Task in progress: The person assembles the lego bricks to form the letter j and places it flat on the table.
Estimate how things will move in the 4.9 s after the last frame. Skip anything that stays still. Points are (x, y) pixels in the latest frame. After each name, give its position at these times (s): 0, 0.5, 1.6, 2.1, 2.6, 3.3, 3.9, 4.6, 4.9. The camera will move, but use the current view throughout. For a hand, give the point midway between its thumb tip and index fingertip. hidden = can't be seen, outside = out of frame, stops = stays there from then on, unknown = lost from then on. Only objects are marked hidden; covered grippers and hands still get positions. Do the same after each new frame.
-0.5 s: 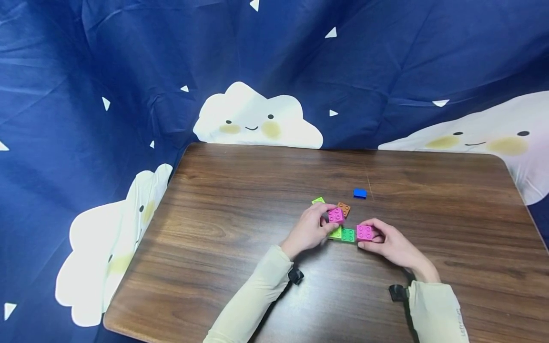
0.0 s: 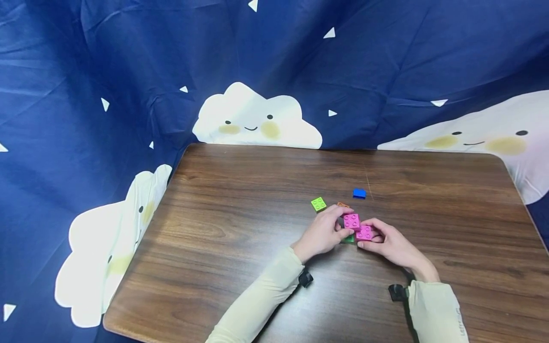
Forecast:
pink square lego brick: (351, 221) (359, 225) (365, 229) stops
left hand: (359, 221) (366, 225) (371, 230) stops

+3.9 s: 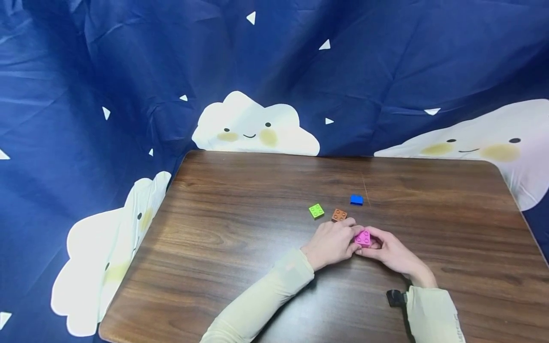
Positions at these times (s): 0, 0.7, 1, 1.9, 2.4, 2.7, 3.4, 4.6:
left hand: (367, 237) (369, 238) (368, 239) (368, 239) (351, 235) (339, 239) (332, 240) (335, 243)
right hand: (360, 243) (361, 243) (361, 243) (362, 244) (360, 241) (358, 240) (361, 220) (346, 215)

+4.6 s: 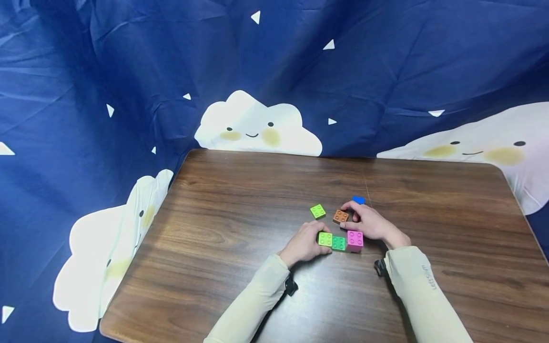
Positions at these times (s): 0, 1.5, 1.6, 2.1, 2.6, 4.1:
brown square lego brick: (341, 217) (346, 217) (347, 217) (350, 213) (356, 213) (362, 226)
right hand: (348, 216) (353, 218) (353, 217) (356, 214) (363, 214) (366, 227)

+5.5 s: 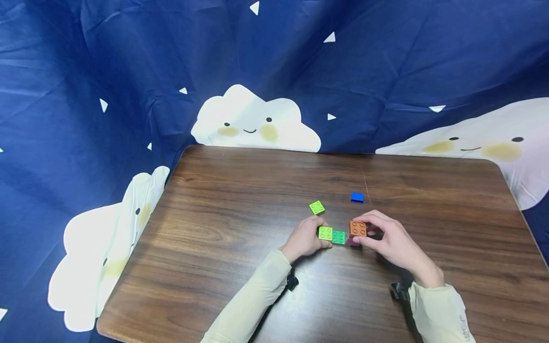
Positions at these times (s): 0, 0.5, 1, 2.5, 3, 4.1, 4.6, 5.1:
left hand: (336, 238) (336, 239) (336, 238) (336, 238) (337, 239) (332, 228) (321, 209) (324, 210)

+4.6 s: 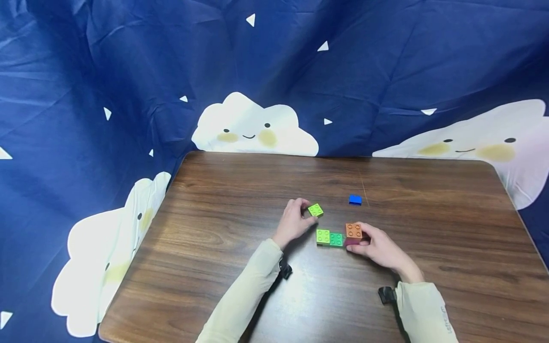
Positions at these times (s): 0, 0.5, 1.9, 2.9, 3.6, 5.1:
lime green square lego brick: (315, 211) (315, 210) (322, 207) (343, 211) (352, 222) (357, 228)
left hand: (319, 212) (322, 213) (328, 209) (348, 212) (358, 222) (362, 229)

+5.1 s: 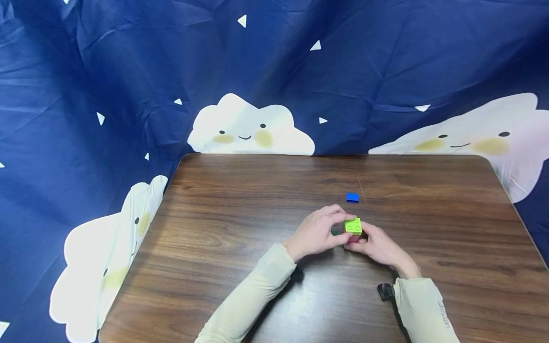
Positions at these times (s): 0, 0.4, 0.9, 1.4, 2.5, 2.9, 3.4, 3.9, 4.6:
pink square lego brick: hidden hidden hidden hidden hidden (350, 238) (350, 238) (349, 233) (347, 226)
brown square lego brick: hidden hidden hidden hidden hidden (351, 234) (351, 235) (350, 228) (348, 217)
lime green square lego brick: (353, 226) (353, 227) (353, 227) (353, 227) (352, 226) (352, 226) (352, 226) (350, 218) (348, 207)
left hand: (359, 227) (359, 228) (359, 229) (359, 228) (357, 230) (337, 232) (330, 238) stops

